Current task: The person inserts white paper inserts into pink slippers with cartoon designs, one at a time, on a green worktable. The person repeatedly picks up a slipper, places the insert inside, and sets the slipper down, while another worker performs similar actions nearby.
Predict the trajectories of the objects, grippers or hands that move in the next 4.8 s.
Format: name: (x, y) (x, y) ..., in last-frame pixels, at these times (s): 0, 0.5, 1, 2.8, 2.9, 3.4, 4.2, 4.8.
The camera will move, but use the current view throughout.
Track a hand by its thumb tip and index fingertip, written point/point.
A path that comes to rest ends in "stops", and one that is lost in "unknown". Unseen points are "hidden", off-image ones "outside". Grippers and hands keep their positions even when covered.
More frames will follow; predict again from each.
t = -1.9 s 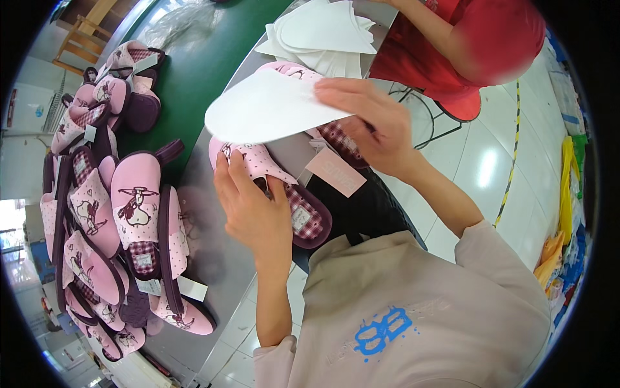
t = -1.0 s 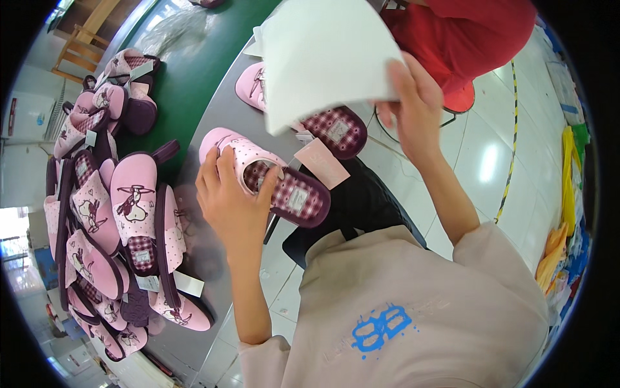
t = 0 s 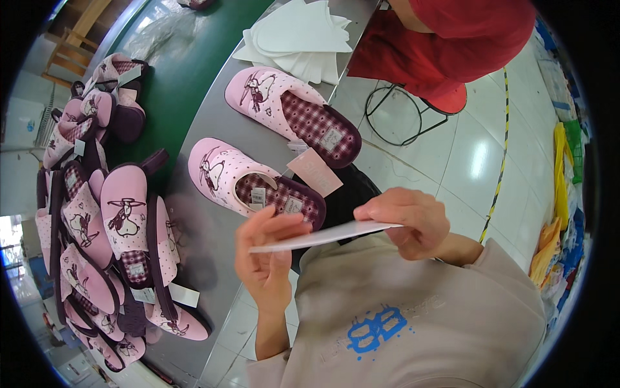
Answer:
white paper insert: (325, 236) (283, 258) (285, 294) (290, 253) (292, 231) (303, 189) (328, 223) (341, 252)
left hand: (286, 240)/(272, 208) (273, 311)/(251, 246) (243, 314)/(210, 229) (277, 273)/(217, 218) (274, 257)/(228, 204) (273, 246)/(283, 223) (274, 289)/(244, 205) (330, 308)/(242, 216)
right hand: (382, 222)/(370, 211) (330, 239)/(361, 274) (334, 207)/(336, 205) (341, 279)/(319, 242) (333, 265)/(320, 226) (351, 211)/(346, 156) (358, 226)/(347, 216) (376, 209)/(352, 221)

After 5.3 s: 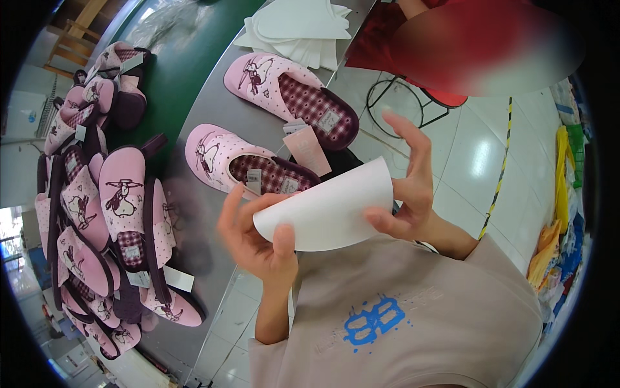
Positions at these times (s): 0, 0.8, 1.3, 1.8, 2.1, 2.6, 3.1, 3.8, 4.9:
white paper insert: (327, 211) (365, 147) (344, 115) (314, 103) (288, 93) (265, 77) (272, 88) hidden hidden
pink cartoon slipper: (250, 168) (256, 172) (257, 169) (258, 154) stops
pink cartoon slipper: (291, 98) (291, 98) (291, 98) (291, 98) (284, 99) (269, 92) (270, 89) (266, 107) (261, 89)
left hand: (284, 225)/(233, 184) (246, 174)/(248, 158) (247, 173)/(248, 160) (248, 80)/(243, 62) (262, 57)/(268, 56) (244, 54)/(249, 57) (200, 55)/(202, 66) (220, 98)/(226, 98) (203, 88)/(212, 93)
right hand: (364, 206)/(361, 180) (386, 161)/(380, 139) (362, 138)/(368, 122) (323, 123)/(335, 111) (289, 109)/(298, 93) (268, 92)/(272, 78) (269, 115)/(267, 102) (237, 142)/(228, 134) (245, 106)/(248, 75)

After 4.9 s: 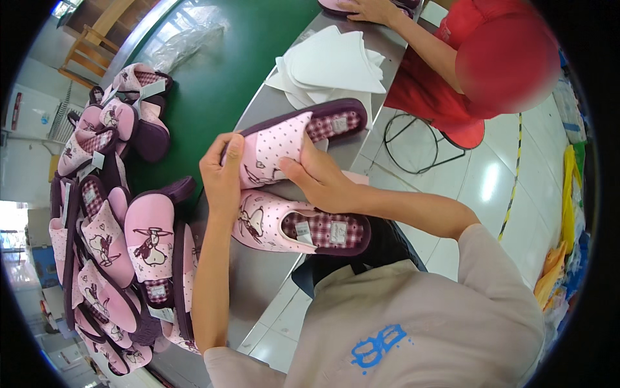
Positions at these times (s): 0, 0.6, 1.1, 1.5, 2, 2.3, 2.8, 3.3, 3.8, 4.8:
white paper insert: hidden hidden hidden (312, 135) (330, 141) (315, 135) hidden hidden hidden hidden
pink cartoon slipper: (298, 225) (298, 225) (298, 225) (298, 225) (298, 225) (298, 225) (298, 225) (298, 225) (298, 225) (285, 227)
pink cartoon slipper: (294, 142) (294, 140) (293, 141) (296, 144) (301, 145) (301, 144) (295, 140) (302, 142) (305, 147) (307, 152)
left hand: (235, 137)/(243, 141) (232, 133)/(240, 136) (233, 135)/(237, 137) (236, 137)/(240, 139) (242, 137)/(246, 139) (243, 139)/(247, 140) (246, 143)/(246, 138) (240, 129)/(243, 137) (244, 122)/(248, 124) (272, 222)/(252, 196)
right hand: (281, 164)/(282, 126) (300, 157)/(291, 162) (287, 149)/(284, 163) (297, 148)/(297, 163) (318, 142)/(310, 161) (296, 143)/(293, 158) (270, 154)/(256, 151) (288, 154)/(281, 155) (287, 172)/(287, 139) (310, 208)/(309, 181)

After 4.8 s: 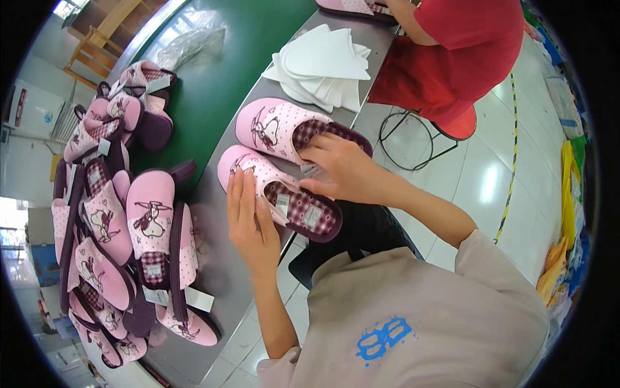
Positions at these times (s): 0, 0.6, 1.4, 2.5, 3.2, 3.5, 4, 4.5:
pink cartoon slipper: (300, 133) (301, 135) (298, 129) (301, 122) stops
left hand: (267, 198)/(249, 173) (269, 204)/(238, 179) (311, 225)/(269, 207) (287, 204)/(252, 188) (274, 198)/(255, 191) (273, 197)/(257, 188) (267, 199)/(259, 193) (265, 203)/(258, 195)
right hand: (303, 187)/(303, 161) (294, 185)/(303, 154) (320, 158)/(318, 149) (307, 141)/(309, 133) (310, 145)/(314, 136) (309, 145)/(306, 134) (312, 144)/(314, 136) (311, 145)/(313, 137)

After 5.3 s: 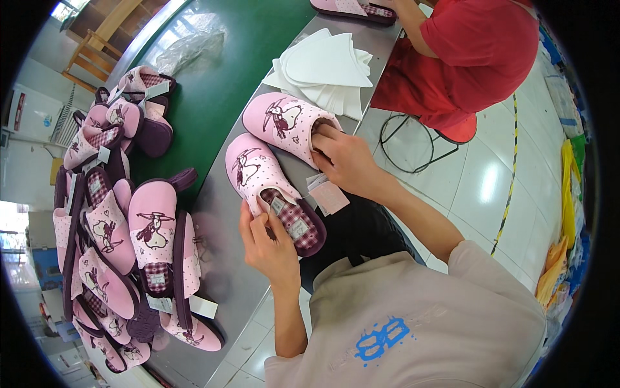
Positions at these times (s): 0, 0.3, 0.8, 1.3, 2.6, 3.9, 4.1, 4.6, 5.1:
pink cartoon slipper: (274, 194) (274, 194) (278, 188) (258, 5) outside stops
pink cartoon slipper: (303, 131) (301, 132) (293, 131) outside outside stops
pink cartoon slipper: (154, 238) (154, 238) (154, 238) (153, 236) (155, 239) (70, 244) (91, 256) (129, 273) (129, 273)
pink cartoon slipper: (187, 264) (187, 264) (187, 264) (187, 264) (223, 255) (243, 240) (244, 233) (282, 185) (275, 199)
pink cartoon slipper: (191, 331) (191, 331) (191, 331) (191, 331) (191, 331) (191, 331) (191, 331) (250, 231) (285, 123)
left hand: (269, 212)/(265, 216) (268, 212)/(248, 202) (271, 216)/(250, 201) (186, 261)/(142, 259) (152, 261)/(163, 253) (71, 264)/(83, 256) (134, 289)/(99, 306) (263, 245)/(229, 219) (231, 181)/(221, 154)
right hand: (310, 154)/(314, 146) (315, 161)/(316, 151) (282, 172)/(283, 149) outside (239, 283)/(227, 230) (278, 283)/(246, 264) (296, 264)/(264, 234) (339, 239)/(344, 184) (325, 227)/(306, 214)

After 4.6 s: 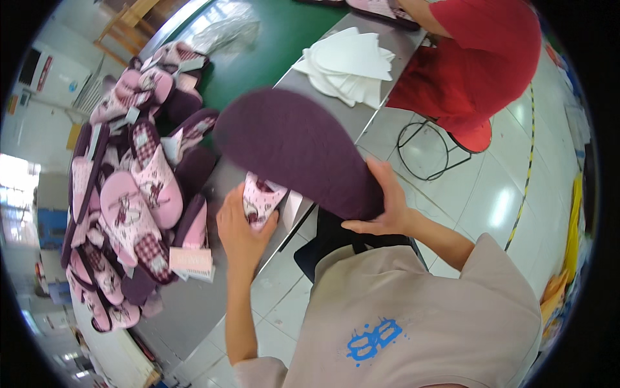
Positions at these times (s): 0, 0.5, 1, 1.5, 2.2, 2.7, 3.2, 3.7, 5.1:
pink cartoon slipper: (300, 153) (289, 173) (291, 169) (307, 163) (304, 145) (304, 145) (304, 145) (300, 160) (301, 169)
pink cartoon slipper: (263, 197) (309, 104) stops
white paper insert: (347, 53) (347, 53) (347, 54) (343, 54) (314, 178) (283, 212) (361, 175) (333, 166) (309, 176)
left hand: (272, 218)/(244, 187) (253, 147)/(247, 122) (271, 179)/(278, 150) (290, 172)/(294, 147) (279, 223)/(243, 152) (269, 233)/(236, 169) (315, 196)/(280, 137) (304, 196)/(292, 149) (235, 148)/(237, 145)
right hand: (347, 217)/(357, 161) (335, 205)/(319, 187) (362, 84)/(363, 59) (360, 80)/(360, 72) (381, 151)/(376, 167) (364, 194)/(355, 208) (384, 201)/(382, 174) (350, 187)/(357, 175) (288, 209)/(291, 193)

